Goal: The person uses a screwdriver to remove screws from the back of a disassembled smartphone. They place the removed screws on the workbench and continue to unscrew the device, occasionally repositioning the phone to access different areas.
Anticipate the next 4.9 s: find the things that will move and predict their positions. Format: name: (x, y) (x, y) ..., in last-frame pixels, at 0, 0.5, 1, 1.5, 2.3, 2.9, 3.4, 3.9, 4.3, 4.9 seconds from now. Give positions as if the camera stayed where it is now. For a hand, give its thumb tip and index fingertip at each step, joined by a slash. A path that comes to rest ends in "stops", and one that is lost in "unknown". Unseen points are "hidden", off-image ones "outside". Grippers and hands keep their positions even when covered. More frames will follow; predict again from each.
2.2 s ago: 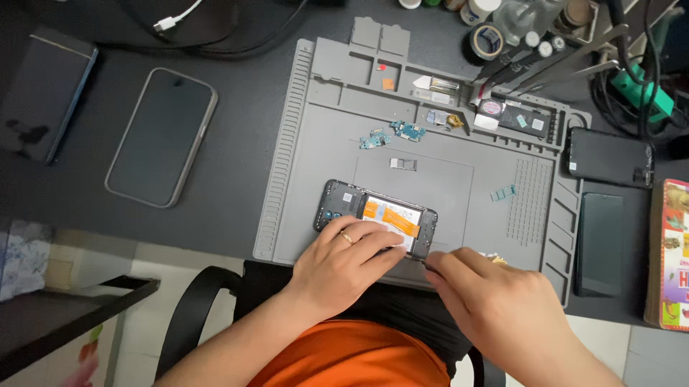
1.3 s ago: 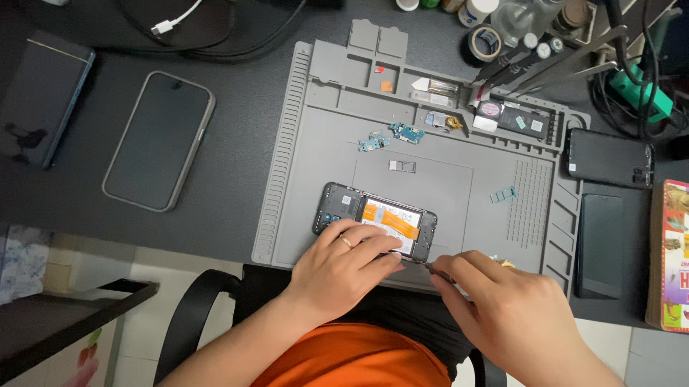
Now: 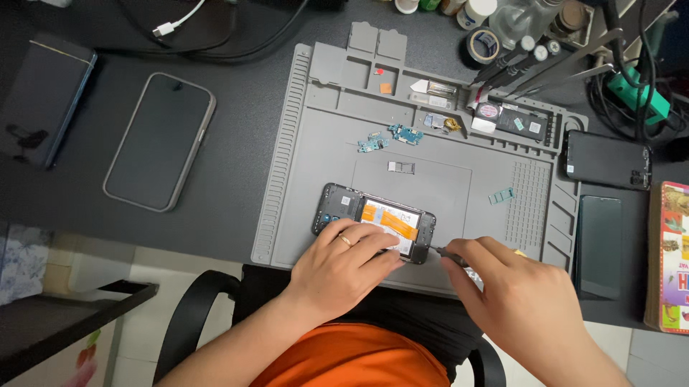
small gray precision screwdriver: (455, 258) (450, 250) (443, 249) (460, 254) (451, 254) (465, 242) (448, 240) (460, 237) (470, 242) (467, 229)
left hand: (402, 255)/(390, 259) (402, 256)/(386, 260) (401, 257)/(385, 260) (403, 256)/(392, 258) (403, 255)/(390, 260) (390, 245)/(392, 258) stops
right hand: (449, 260)/(452, 255) (438, 261)/(448, 236) (455, 257)/(445, 243) (458, 262)/(457, 255) (442, 261)/(450, 252) (456, 248)/(465, 241) (452, 246)/(449, 227) (445, 256)/(450, 220) (466, 249)/(463, 244) (457, 234)/(464, 226)

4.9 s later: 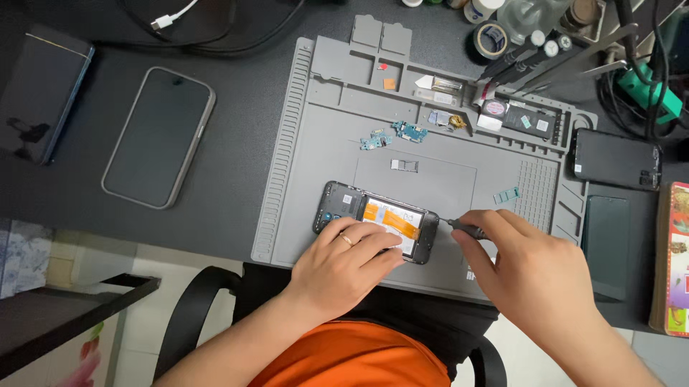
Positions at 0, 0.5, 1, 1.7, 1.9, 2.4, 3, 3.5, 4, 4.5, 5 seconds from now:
small gray precision screwdriver: (470, 229) (470, 229) (456, 224) (462, 224) (461, 223) (484, 227) (475, 230) (461, 218) (447, 217) stops
left hand: (389, 246)/(393, 258) (401, 251)/(393, 258) (403, 218)/(395, 212) (406, 134)/(417, 116) (413, 151)/(419, 135) (427, 219)/(428, 201) (429, 197)/(420, 193) (420, 184)/(416, 198) (405, 169)/(399, 171) (415, 173)/(423, 159) (419, 202)/(415, 204)
right hand: (461, 235)/(468, 226) (460, 233)/(468, 229) (442, 241)/(458, 216) (453, 240)/(451, 203) (457, 241)/(452, 207) (479, 235)/(480, 225) (463, 232)/(466, 224) (447, 215)/(461, 217) (436, 217)/(442, 203) (451, 220)/(441, 198) (431, 232)/(451, 208)

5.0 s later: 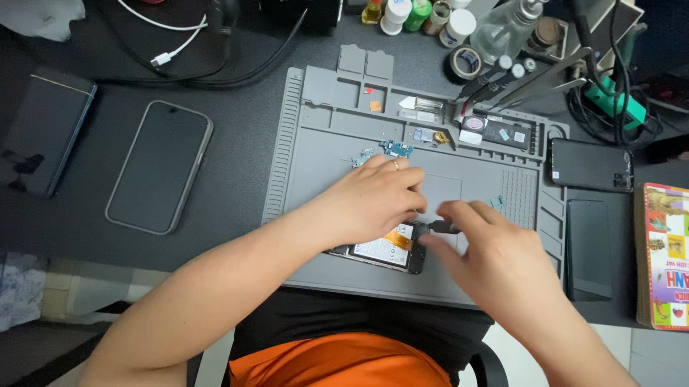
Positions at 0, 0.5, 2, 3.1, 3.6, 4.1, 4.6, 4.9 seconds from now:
small gray precision screwdriver: (444, 227) (465, 236) (454, 281) (449, 282) (443, 280) (440, 281) stops
left hand: (414, 215)/(410, 217) (417, 222)/(409, 220) (420, 197)/(411, 191) stops
right hand: (427, 243)/(444, 219) (450, 242)/(452, 236) (442, 282)/(447, 278) (439, 280)/(449, 280) (428, 278)/(462, 291) (439, 281)/(437, 280) (464, 298)/(433, 282) (434, 294)/(439, 278)

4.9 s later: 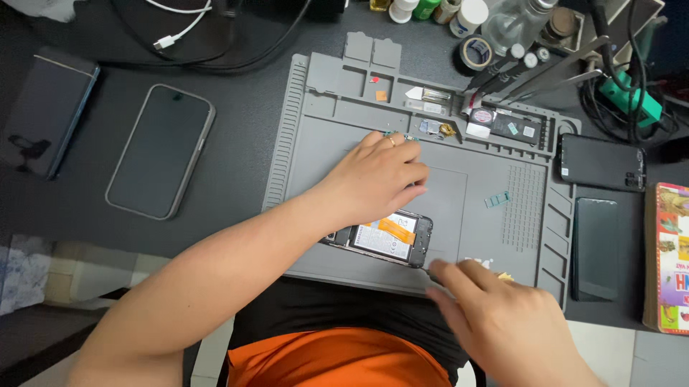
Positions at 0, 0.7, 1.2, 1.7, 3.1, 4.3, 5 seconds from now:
small gray precision screwdriver: (437, 277) (439, 261) (440, 260) (427, 253) (453, 258) (433, 273) (440, 266)
right hand: (435, 288)/(441, 273) (438, 269)/(438, 254) (440, 267)/(439, 254) (440, 258)/(431, 241) (447, 265)/(451, 254) (439, 280)/(432, 261) (453, 275)/(445, 274)

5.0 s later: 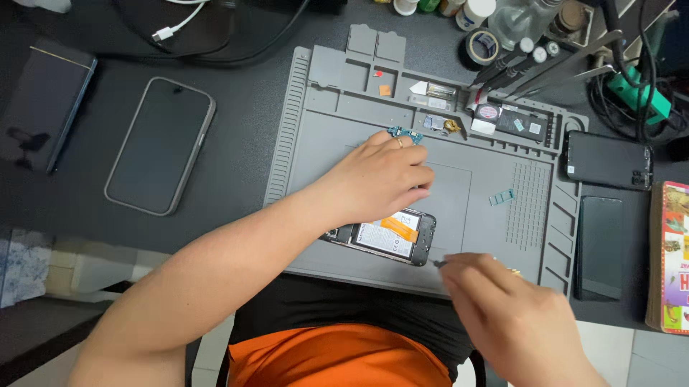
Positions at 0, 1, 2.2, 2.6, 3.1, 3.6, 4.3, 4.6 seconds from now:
opened smartphone with white battery and orange flex cable: (378, 233) (378, 233) (376, 240) (358, 202) (353, 194) (350, 208) (372, 252) (369, 253)
small gray precision screwdriver: (445, 266) (462, 251) (526, 243) (525, 249) (519, 247) (508, 243) stops
left hand: (424, 192)/(413, 188) (424, 192)/(415, 188) (396, 259)/(374, 225) (367, 222)/(355, 206) (345, 207)/(357, 198) (347, 223)/(348, 200) (390, 233)/(368, 231) (414, 229)/(418, 167)
right hand: (458, 275)/(449, 274) (461, 252)/(459, 252) (516, 241)/(517, 239) (514, 245)/(516, 243) (509, 244)/(512, 241) (502, 242)/(508, 237) (506, 238)/(513, 227) (504, 238)/(512, 227)

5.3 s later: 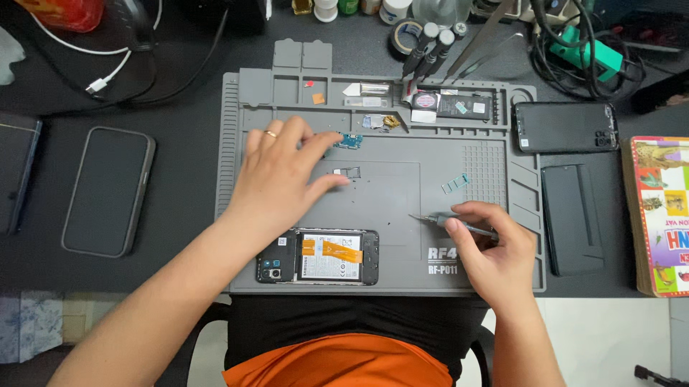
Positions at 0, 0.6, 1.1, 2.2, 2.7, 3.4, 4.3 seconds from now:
left hand: (346, 184)/(337, 140) (366, 195)/(370, 185) (386, 211)/(374, 215) (252, 238)/(258, 227) (256, 238)/(262, 228) (246, 233)/(259, 226) (247, 236)/(260, 227)

